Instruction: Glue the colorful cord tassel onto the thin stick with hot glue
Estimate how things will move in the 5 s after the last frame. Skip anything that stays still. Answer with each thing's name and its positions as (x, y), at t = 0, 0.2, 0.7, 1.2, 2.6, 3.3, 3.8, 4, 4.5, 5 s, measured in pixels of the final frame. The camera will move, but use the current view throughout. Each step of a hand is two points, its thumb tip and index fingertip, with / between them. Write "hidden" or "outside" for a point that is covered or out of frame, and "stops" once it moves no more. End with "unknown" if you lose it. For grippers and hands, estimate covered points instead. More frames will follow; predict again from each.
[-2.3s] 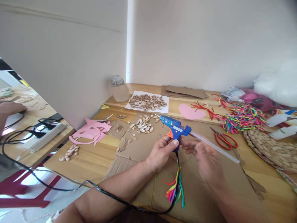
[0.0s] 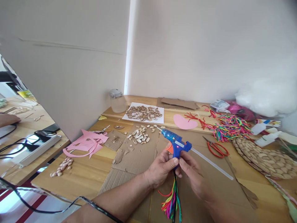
blue hot glue gun: (177, 144) (179, 145) (191, 140) (191, 141) (206, 144) (204, 148) (202, 146) (201, 147) (197, 144) (196, 145)
left hand: (178, 159)/(180, 157) (179, 161)/(181, 160) (186, 172)/(184, 149) (187, 173)/(184, 148) (179, 159)/(177, 145) (150, 96)/(146, 79) (178, 151)/(185, 140) (174, 155)/(180, 146) (170, 151)/(174, 147) (171, 153)/(175, 149)
right hand: (181, 158)/(173, 154) (179, 158)/(172, 155) (190, 152)/(182, 149) (189, 153)/(181, 149) (198, 144)/(195, 141) (194, 148)/(190, 145) (192, 148)/(189, 146) (192, 148)/(188, 146) (189, 146)/(186, 145) (189, 146)/(187, 146)

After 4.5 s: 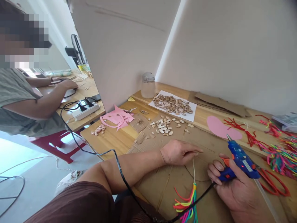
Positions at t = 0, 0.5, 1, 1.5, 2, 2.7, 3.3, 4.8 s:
left hand: (197, 154)/(203, 151) (197, 156)/(203, 155) (199, 158)/(204, 155) (198, 158)/(205, 157) (197, 156)/(204, 155) (198, 151)/(192, 159) (195, 148)/(198, 146) (194, 149)/(198, 149)

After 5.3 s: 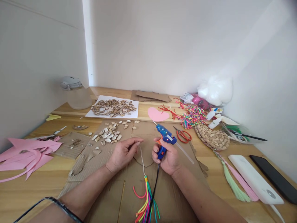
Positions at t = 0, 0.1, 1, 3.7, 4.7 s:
left hand: (139, 143)/(143, 141) (139, 143)/(143, 141) (139, 143)/(143, 141) (105, 116)/(114, 95) (143, 145)/(150, 139)

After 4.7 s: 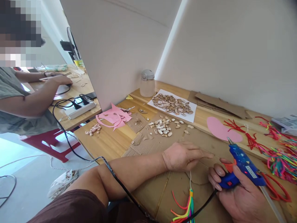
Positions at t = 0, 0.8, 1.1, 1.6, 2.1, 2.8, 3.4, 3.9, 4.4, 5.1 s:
blue hot glue gun: (244, 168) (245, 166) (245, 166) (241, 163) (240, 162) (240, 162) (239, 161) (241, 163) (240, 161) (239, 161)
left hand: (200, 158)/(210, 156) (200, 158)/(209, 158) (198, 157)/(209, 158) (182, 134)/(188, 128) (190, 133)/(191, 135) (191, 127)/(193, 128) (192, 128)/(191, 129) (183, 121)/(185, 121) (199, 132)/(196, 129) (182, 127)/(182, 128)
right hand: (231, 165)/(224, 161) (232, 166)/(224, 161) (232, 166)/(223, 161) (229, 163)/(221, 159) stops

